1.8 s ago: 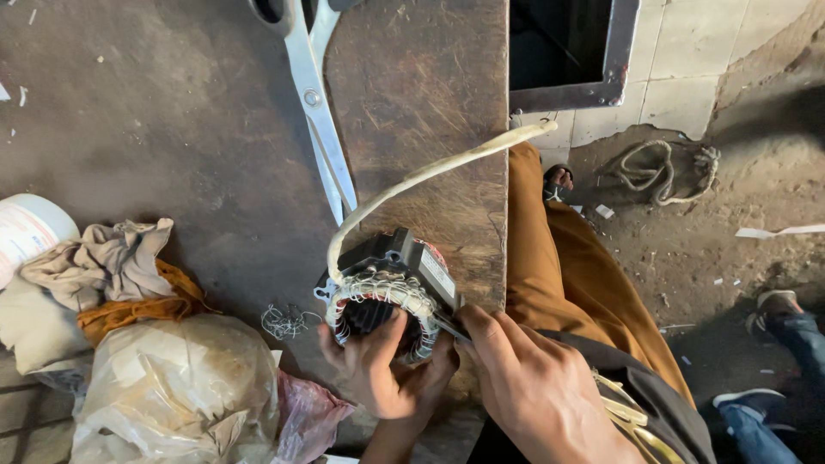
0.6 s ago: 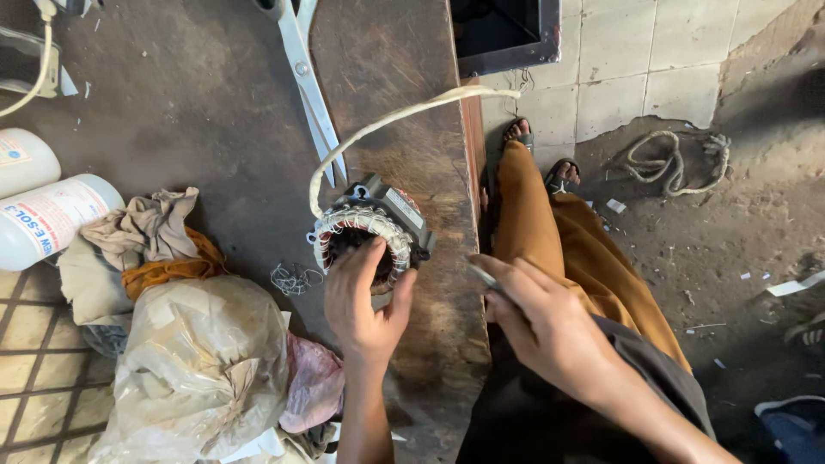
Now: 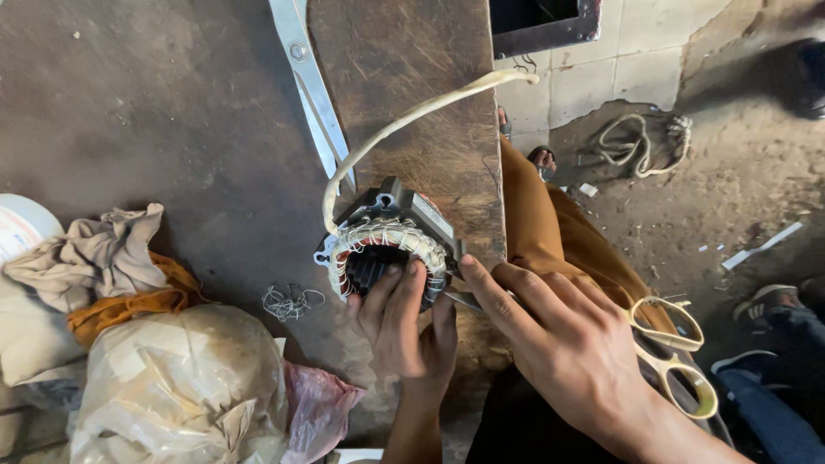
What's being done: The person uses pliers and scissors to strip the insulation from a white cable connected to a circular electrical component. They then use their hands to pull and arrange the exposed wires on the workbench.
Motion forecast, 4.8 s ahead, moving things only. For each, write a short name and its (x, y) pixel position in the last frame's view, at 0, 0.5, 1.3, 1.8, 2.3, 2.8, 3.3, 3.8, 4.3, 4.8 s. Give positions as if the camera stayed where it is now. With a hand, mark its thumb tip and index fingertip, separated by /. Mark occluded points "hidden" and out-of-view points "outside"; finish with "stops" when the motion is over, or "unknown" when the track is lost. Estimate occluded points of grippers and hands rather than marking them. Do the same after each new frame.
motor stator with white cable: (389, 255) (383, 240) (382, 239) (381, 233) (393, 243) (407, 259) (408, 242) (409, 229) (409, 231) (417, 232)
gold-handled scissors: (593, 335) (526, 321) (507, 304) (482, 284) (552, 266) (584, 322) (550, 308) (550, 282) (523, 248) (509, 257)
left hand: (445, 290)/(415, 271) (449, 275)/(407, 248) (444, 277)/(414, 254) (434, 277)/(414, 252) (449, 289)/(419, 259) (474, 278)/(446, 269) (479, 264)/(442, 252) (477, 263)/(444, 244) (469, 269)/(440, 248) (474, 270)/(445, 246)
right hand: (515, 327)/(475, 257) (484, 291)/(482, 306) (467, 290)/(469, 307) (456, 288)/(459, 284) (542, 263)/(518, 246) (547, 282)/(517, 262) (523, 280)/(498, 273) (514, 275)/(483, 255) (493, 256)/(475, 243) (490, 259)/(502, 262)

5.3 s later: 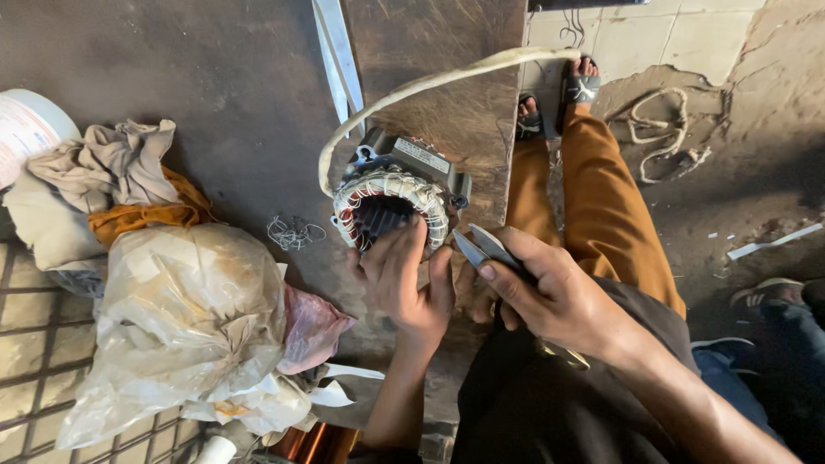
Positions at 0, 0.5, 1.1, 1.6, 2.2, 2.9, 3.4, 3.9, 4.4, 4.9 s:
motor stator with white cable: (397, 202) (392, 197) (379, 201) (387, 214) (389, 208) (380, 196) (378, 203) (395, 210) (411, 200) (400, 192)
gold-handled scissors: (513, 281) (511, 280) (472, 277) (461, 262) (498, 303) (469, 279) (453, 250) (519, 321) (521, 289) (526, 272)
left hand: (449, 244)/(421, 218) (441, 245)/(417, 218) (424, 254)/(407, 225) (432, 260)/(414, 228) (433, 264)/(420, 235) (423, 255)/(412, 227) (423, 261)/(411, 226) (420, 268)/(425, 237) (460, 252)/(445, 223) (454, 247)/(442, 214)
right hand: (484, 271)/(472, 269) (470, 267)/(458, 267) (440, 264)/(434, 256) (443, 259)/(459, 259) (464, 290)/(454, 279) (446, 274)/(448, 278) (435, 256)/(456, 261) (493, 293)/(482, 290) (494, 267)/(486, 262) (488, 259)/(482, 261)

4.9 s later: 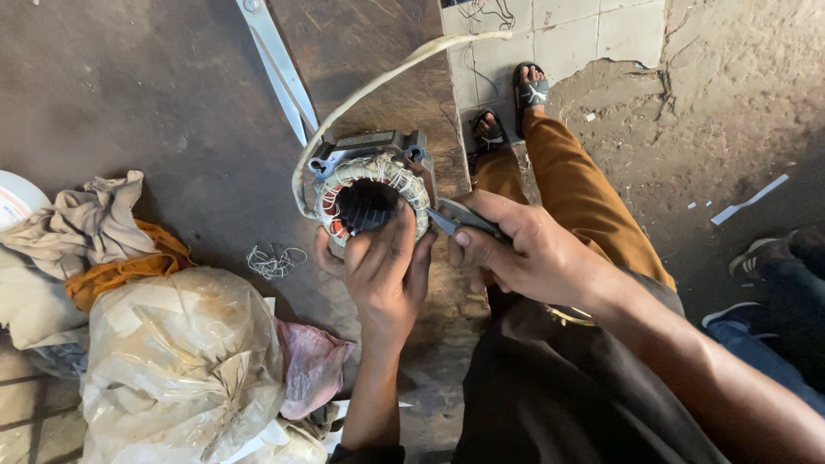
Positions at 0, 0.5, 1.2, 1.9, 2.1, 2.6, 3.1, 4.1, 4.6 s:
motor stator with white cable: (370, 193) (372, 195) (380, 197) (385, 185) (385, 194) (373, 194) (373, 190) (379, 196) (380, 214)
gold-handled scissors: (496, 242) (457, 228) (500, 268) (462, 225) (466, 244) (500, 276) (490, 263) (519, 293) (501, 298)
left hand: (430, 238)/(411, 206) (427, 242)/(412, 212) (425, 244)/(418, 210) (422, 244)/(423, 209) (423, 242)/(422, 208) (426, 236)/(411, 206) (416, 236)/(405, 201) (423, 241)/(408, 214) (436, 256)/(417, 231)
right hand: (459, 236)/(456, 242) (447, 234)/(465, 237) (467, 254)/(454, 253) (451, 238)/(469, 243) (450, 237)/(464, 248) (461, 252)/(448, 245) (454, 244)/(447, 246) (483, 242)/(478, 256) (464, 279)/(451, 249)

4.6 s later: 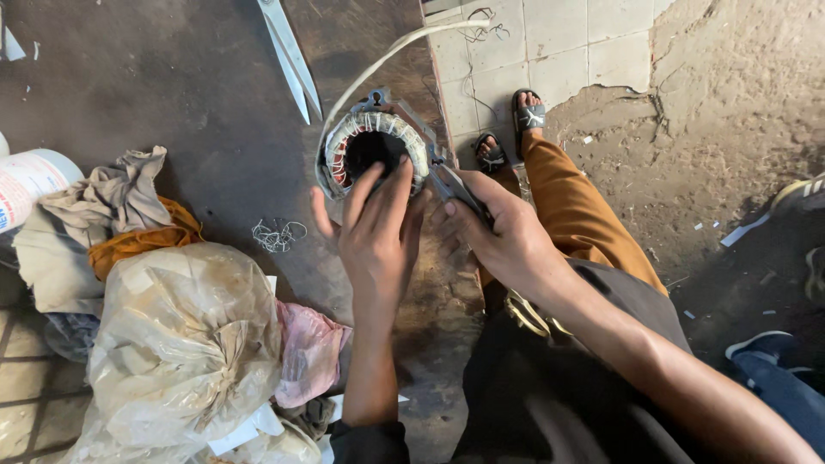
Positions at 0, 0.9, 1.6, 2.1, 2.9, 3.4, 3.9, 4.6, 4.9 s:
motor stator with white cable: (375, 151) (369, 151) (375, 148) (379, 151) (380, 148) (381, 147) (382, 145) (383, 140) (384, 135)
gold-handled scissors: (483, 232) (480, 193) (470, 214) (484, 206) (503, 194) (490, 205) (496, 194) (487, 175) (457, 170)
left hand: (425, 197)/(407, 164) (423, 182)/(396, 155) (424, 184)/(398, 149) (433, 189)/(401, 149) (434, 183)/(403, 145) (436, 184)/(401, 145) (437, 182)/(407, 145) (440, 177)/(411, 143) (436, 182)/(409, 139)
right hand: (449, 212)/(438, 189) (433, 184)/(445, 179) (431, 173)/(445, 171) (447, 194)/(441, 176) (444, 175)/(447, 180) (442, 182)/(437, 168) (446, 181)/(439, 160) (441, 170)/(436, 152) (438, 170)/(438, 143)

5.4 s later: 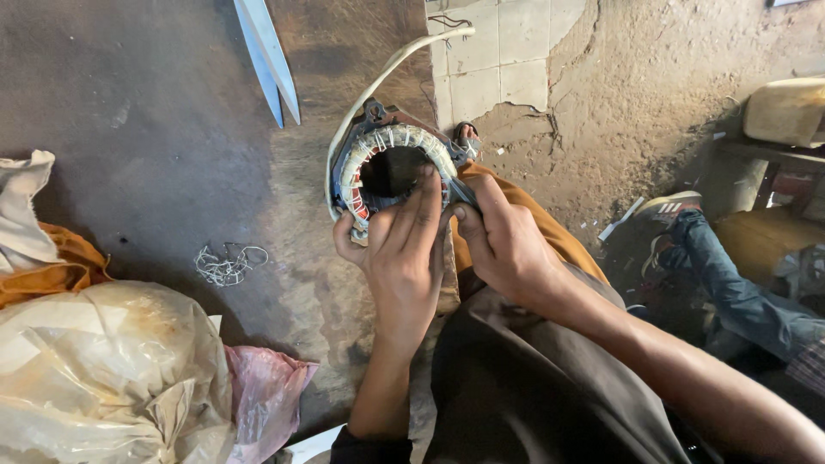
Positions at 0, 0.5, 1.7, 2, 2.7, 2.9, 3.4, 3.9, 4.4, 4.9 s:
motor stator with white cable: (393, 171) (405, 173) (422, 172) (414, 168) (409, 169) (407, 168) (418, 171) (400, 196) (404, 249) (402, 282)
gold-handled scissors: (470, 200) (469, 196) (530, 212) (528, 215) (518, 205) (529, 211) (510, 216) (538, 118) (296, 75) (218, 98)
left hand: (449, 218)/(431, 172) (451, 216)/(441, 171) (474, 212)/(463, 173) (470, 213)/(454, 173) (467, 209)/(448, 173) (467, 212)/(447, 175) (470, 219)/(457, 174) (474, 189)/(437, 197) (464, 216)/(433, 226) (452, 326)/(419, 303)
right hand: (458, 212)/(469, 196) (462, 209)/(467, 194) (507, 210)/(487, 186) (500, 207)/(482, 190) (493, 204)/(478, 186) (492, 203)/(481, 192) (482, 200)/(490, 190) (550, 117)/(540, 95) (267, 202)/(236, 212) (242, 247)/(193, 266)

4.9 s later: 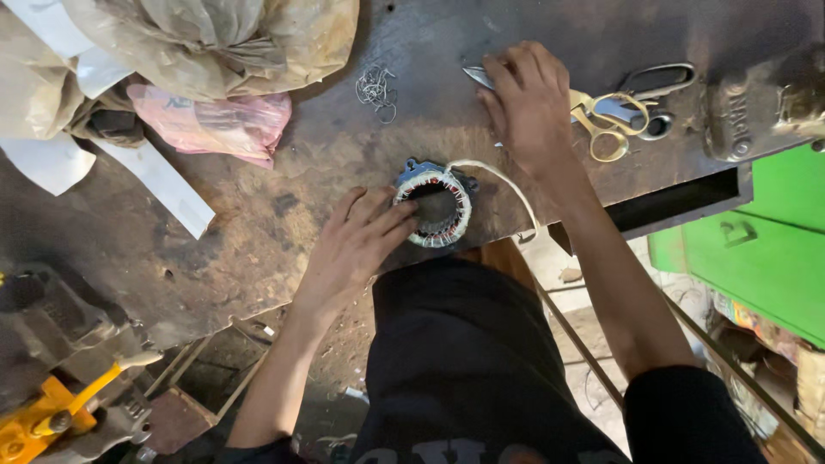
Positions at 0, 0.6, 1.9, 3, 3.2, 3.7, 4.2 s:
motor stator with white cable: (433, 204) (438, 180) (447, 160) (435, 142) (436, 140) (451, 155) (443, 186)
gold-handled scissors: (567, 101) (597, 95) stops
left hand: (387, 241)/(411, 215) (460, 220)/(452, 187) (444, 208)/(439, 191) (431, 197)/(435, 162) (433, 200)/(435, 156) (422, 166)/(408, 126) (433, 169)/(423, 142)
right hand: (479, 90)/(482, 55) (492, 183)/(481, 166) (489, 226)/(498, 219) (450, 200)/(455, 187) (468, 210)/(475, 190) (583, 250)/(596, 253) (713, 271)/(699, 272)

